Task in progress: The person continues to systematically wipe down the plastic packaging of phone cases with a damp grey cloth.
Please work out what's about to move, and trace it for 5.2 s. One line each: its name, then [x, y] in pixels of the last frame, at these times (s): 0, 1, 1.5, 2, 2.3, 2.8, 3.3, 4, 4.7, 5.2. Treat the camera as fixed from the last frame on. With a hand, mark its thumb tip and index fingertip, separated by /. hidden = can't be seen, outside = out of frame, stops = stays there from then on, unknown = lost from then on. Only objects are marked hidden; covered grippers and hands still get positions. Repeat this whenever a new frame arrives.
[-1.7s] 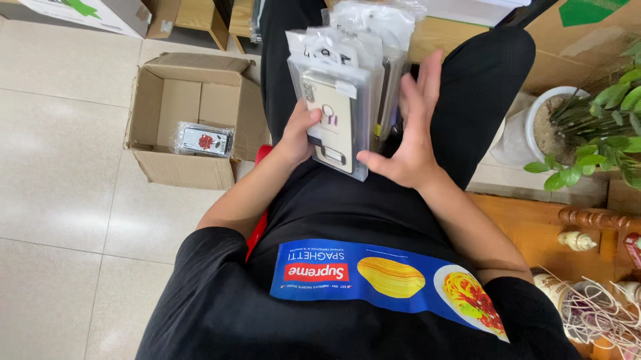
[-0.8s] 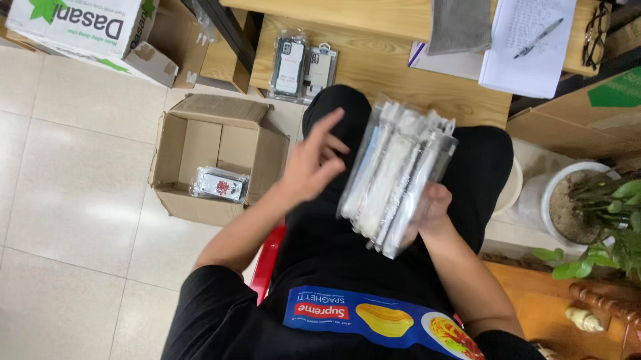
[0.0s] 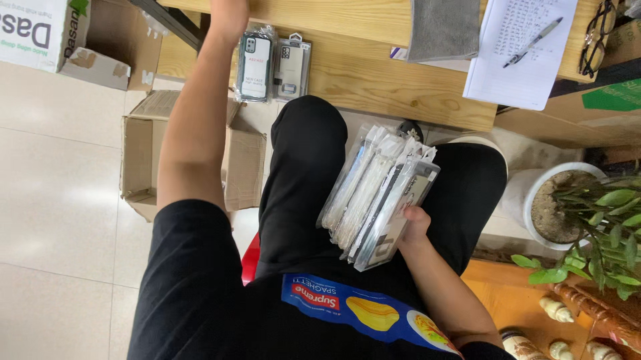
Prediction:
stack of packaged phone cases: [381, 196] outside outside outside stops
thin yellow rubber band: hidden hidden [352, 261] [367, 260] [364, 273] [361, 270] [350, 269] [353, 266] [357, 271] [362, 271]
left hand: [233, 11]/[234, 9] [306, 288]/[303, 276] [345, 260]/[342, 251] [360, 273]/[353, 257] [352, 286]/[346, 268] [342, 269]/[357, 282] [335, 275]/[339, 276] [353, 267]/[353, 255] [365, 280]/[364, 260] [355, 271]/[356, 253]
right hand: [403, 217]/[388, 190] [335, 316]/[385, 280] [424, 274]/[388, 249] [373, 258]/[375, 260] [372, 270]/[374, 270] [365, 273]/[369, 270] [359, 267]/[355, 266] [366, 271]/[356, 258] [358, 276]/[361, 266] [379, 282]/[379, 279]

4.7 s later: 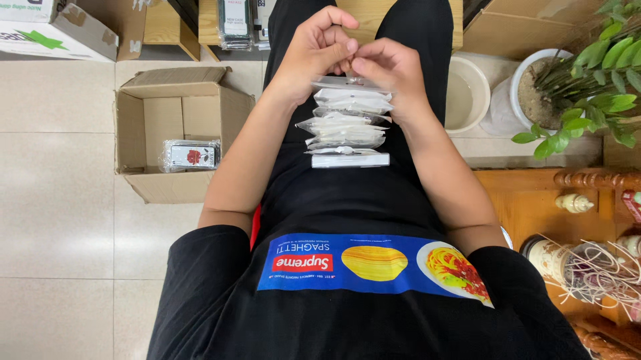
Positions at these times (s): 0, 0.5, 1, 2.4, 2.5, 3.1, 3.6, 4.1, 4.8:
stack of packaged phone cases: [348, 122] [348, 122] [348, 122] [351, 144] [353, 143] [323, 70] [281, 65] [270, 77] outside
left hand: [360, 47]/[356, 32] [348, 40]/[346, 23] [335, 66]/[339, 44] [322, 190]/[294, 165] [332, 179]/[305, 152] [315, 132]/[262, 40] [281, 107]/[260, 54] [246, 81]/[276, 66] outside
right hand: [354, 67]/[356, 62] [374, 58]/[374, 61] [385, 62]/[385, 66] [392, 196]/[401, 165] [377, 172]/[390, 155] [331, 139]/[366, 49] [294, 106]/[298, 68] [298, 111]/[319, 54] outside

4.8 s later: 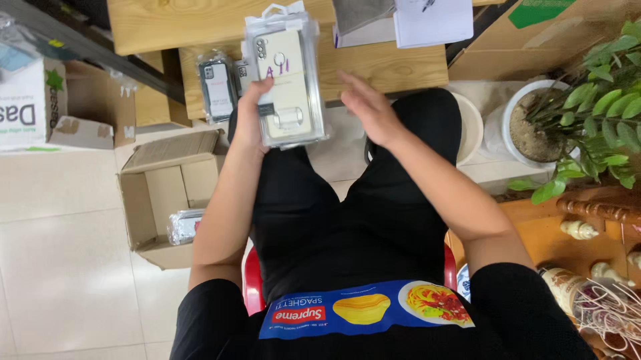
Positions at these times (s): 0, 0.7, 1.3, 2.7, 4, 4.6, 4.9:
stack of packaged phone cases: [284, 78] outside outside hidden hidden hidden hidden
white lined notebook: [434, 18] [434, 18] [447, 5] [351, 165] [370, 185] stops
clear ballpoint pen with black grip: [429, 5] outside [459, 50] [511, 344] outside outside outside
left hand: [273, 83]/[285, 80] outside [252, 69]/[239, 49] [329, 285]/[315, 245] [344, 295]/[341, 279] stops
right hand: [344, 96]/[341, 78] [439, 15]/[443, 8] [461, 23]/[463, 27] [555, 332]/[491, 311] [349, 306]/[357, 314] stops

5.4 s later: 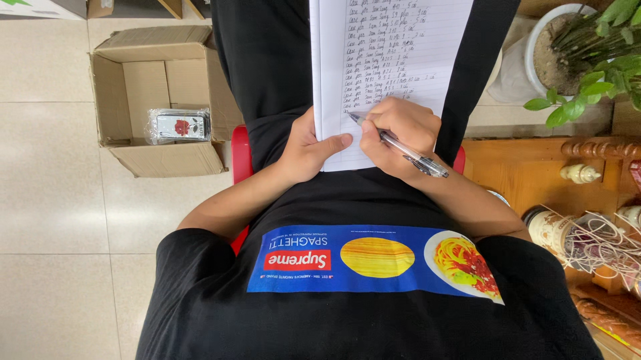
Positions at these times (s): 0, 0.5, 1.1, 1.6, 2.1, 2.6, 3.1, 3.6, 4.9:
clear ballpoint pen with black grip: [398, 145] [409, 143] [406, 143] [407, 144] [408, 144] [420, 137] [410, 142] [412, 142] [420, 143]
right hand: [361, 116]/[373, 139] [374, 112]/[387, 137] [369, 115]/[381, 139] [373, 113]/[385, 141] [373, 111]/[384, 136] [380, 112]/[389, 124] [373, 113]/[380, 132] [375, 112]/[383, 130] [383, 108]/[397, 141]

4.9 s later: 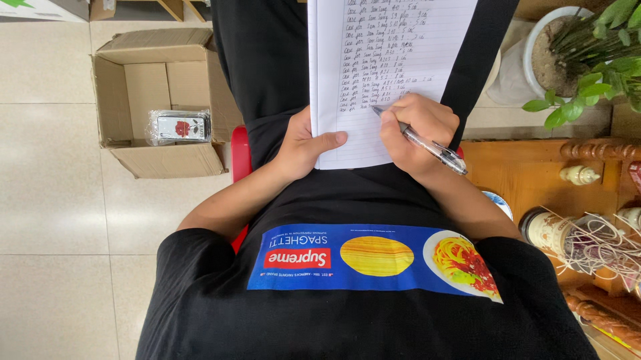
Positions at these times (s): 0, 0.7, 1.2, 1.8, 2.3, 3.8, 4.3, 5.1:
clear ballpoint pen with black grip: [420, 141] [420, 142] [421, 141] [437, 135] [435, 134] [434, 135] [441, 135] [438, 139]
right hand: [383, 106]/[398, 139] [387, 108]/[398, 137] [390, 105]/[402, 136] [399, 102]/[414, 132] [399, 103]/[410, 130] [398, 102]/[412, 133] [408, 99]/[418, 131] [405, 106]/[415, 134]

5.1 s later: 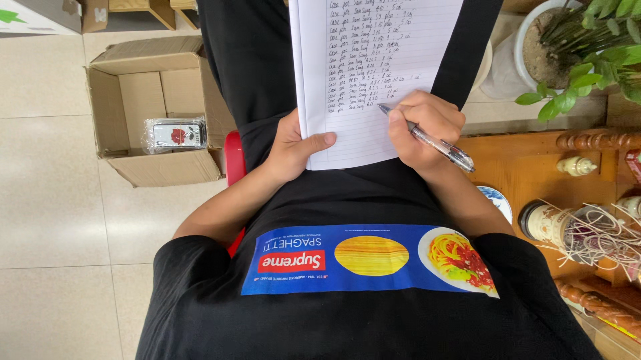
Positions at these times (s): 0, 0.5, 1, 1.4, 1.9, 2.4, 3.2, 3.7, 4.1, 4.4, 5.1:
white lined notebook: [369, 66] [368, 65] [368, 66] [368, 66] [367, 66] [367, 66] [365, 64] outside outside outside outside
clear ballpoint pen with black grip: [426, 138] [426, 134] [429, 134] [430, 132] [433, 135] [434, 133] [433, 132] [407, 43] outside outside outside
left hand: [335, 135]/[336, 114] [335, 134]/[337, 112] [336, 134]/[338, 110] [335, 133]/[337, 110] [334, 134]/[335, 112] [334, 135]/[336, 111] [333, 131]/[335, 108] [344, 78]/[339, 57] outside outside outside
right hand: [392, 107]/[404, 134] [390, 104]/[402, 132] [395, 102]/[407, 133] [398, 98]/[410, 130] [399, 101]/[410, 132] [404, 99]/[414, 131] [404, 98]/[411, 128] [408, 16]/[379, 20] outside outside outside

